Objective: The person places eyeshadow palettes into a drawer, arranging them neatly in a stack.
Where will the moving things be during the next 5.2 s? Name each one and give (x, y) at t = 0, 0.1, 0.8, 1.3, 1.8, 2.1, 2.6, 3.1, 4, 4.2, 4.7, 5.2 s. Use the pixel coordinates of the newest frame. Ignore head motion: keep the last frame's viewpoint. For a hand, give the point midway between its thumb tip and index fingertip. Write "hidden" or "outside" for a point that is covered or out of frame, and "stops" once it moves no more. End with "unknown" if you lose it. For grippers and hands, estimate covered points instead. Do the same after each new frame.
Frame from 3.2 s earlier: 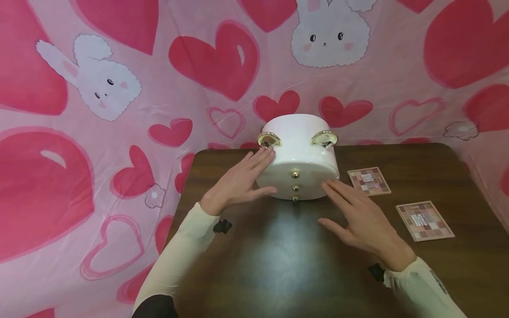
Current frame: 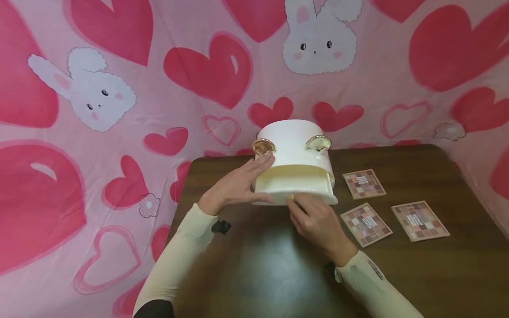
square eyeshadow palette: (367, 224) (367, 224) (367, 224) (367, 224) (367, 224) (367, 224) (367, 224) (370, 223) (376, 226) (380, 225) (380, 217) (350, 206)
right hand: (290, 207) (291, 208) (289, 219) (291, 221) (306, 233) (338, 237) (368, 229) (376, 235) (384, 235) (386, 232) (391, 222) (370, 207)

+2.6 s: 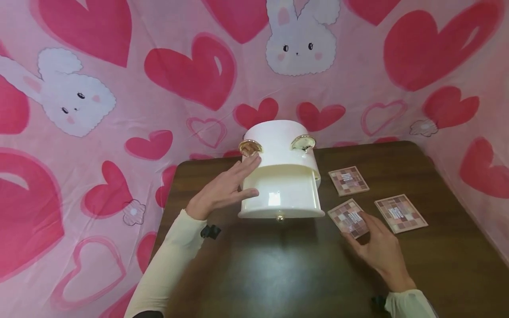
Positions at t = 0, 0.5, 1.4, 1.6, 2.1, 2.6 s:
square eyeshadow palette: (351, 218) (351, 218) (356, 219) (358, 216) (360, 203) (336, 192)
right hand: (353, 225) (361, 230) (369, 229) (370, 226) (374, 216) (354, 203)

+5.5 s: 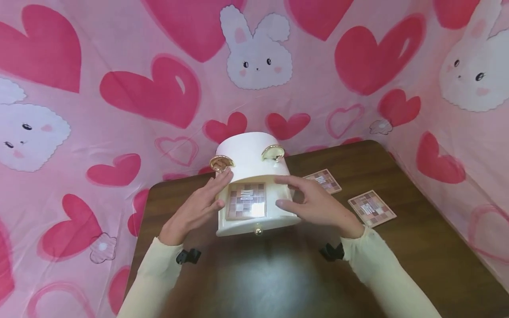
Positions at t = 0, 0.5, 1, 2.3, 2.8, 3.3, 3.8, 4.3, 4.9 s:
square eyeshadow palette: (372, 208) (372, 208) (372, 208) (371, 208) (372, 208) (369, 206) (366, 193) (353, 187) (334, 187)
right hand: (275, 194) (321, 192) (348, 190) (380, 216) (381, 220) (382, 214) (383, 202) (372, 195) (352, 194)

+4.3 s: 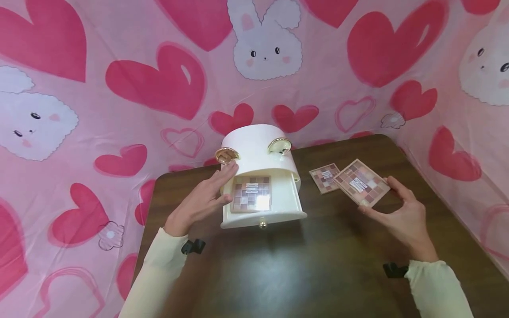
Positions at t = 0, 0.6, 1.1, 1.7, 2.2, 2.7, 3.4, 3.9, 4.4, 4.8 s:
square eyeshadow palette: (362, 184) (342, 184) (320, 184) (287, 193) (267, 191) (252, 193) stops
right hand: (381, 192) (359, 191) (340, 191) (305, 192) (283, 191) (264, 192) (262, 191) (277, 184) (315, 179) (329, 177)

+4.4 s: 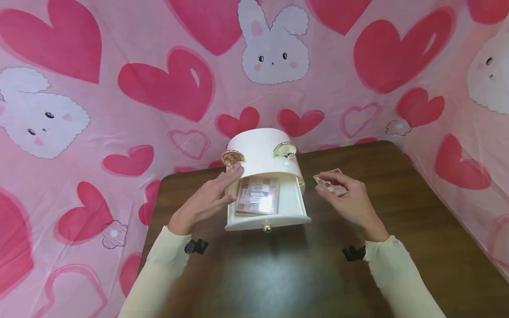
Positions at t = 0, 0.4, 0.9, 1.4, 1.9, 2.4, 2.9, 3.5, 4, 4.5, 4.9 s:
square eyeshadow palette: (332, 182) (332, 182) (332, 182) (332, 184) (331, 184) (335, 183) (339, 173) (333, 173) (316, 182) (289, 195) (274, 200)
right hand: (320, 183) (334, 181) (339, 186) (338, 191) (337, 193) (346, 190) (355, 183) (352, 182) (334, 191) (306, 200) (288, 202)

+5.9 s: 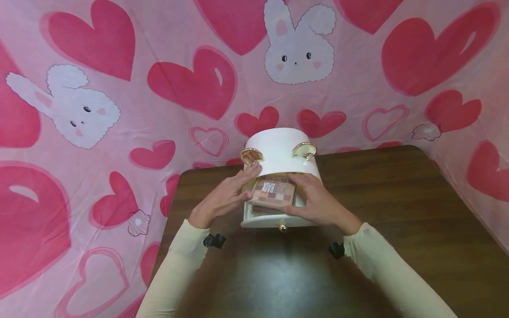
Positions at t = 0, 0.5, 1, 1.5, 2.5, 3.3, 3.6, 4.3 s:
white drawer with gold knob: (282, 219) (282, 219) (282, 219) (284, 216) (284, 202) (284, 190) (285, 184) (284, 181)
square eyeshadow palette: (274, 193) (274, 196) (274, 196) (274, 196) (273, 186) (274, 178) hidden hidden
right hand: (284, 191) (293, 196) (284, 235) (281, 234) (279, 217) (280, 205) (280, 198) (278, 194)

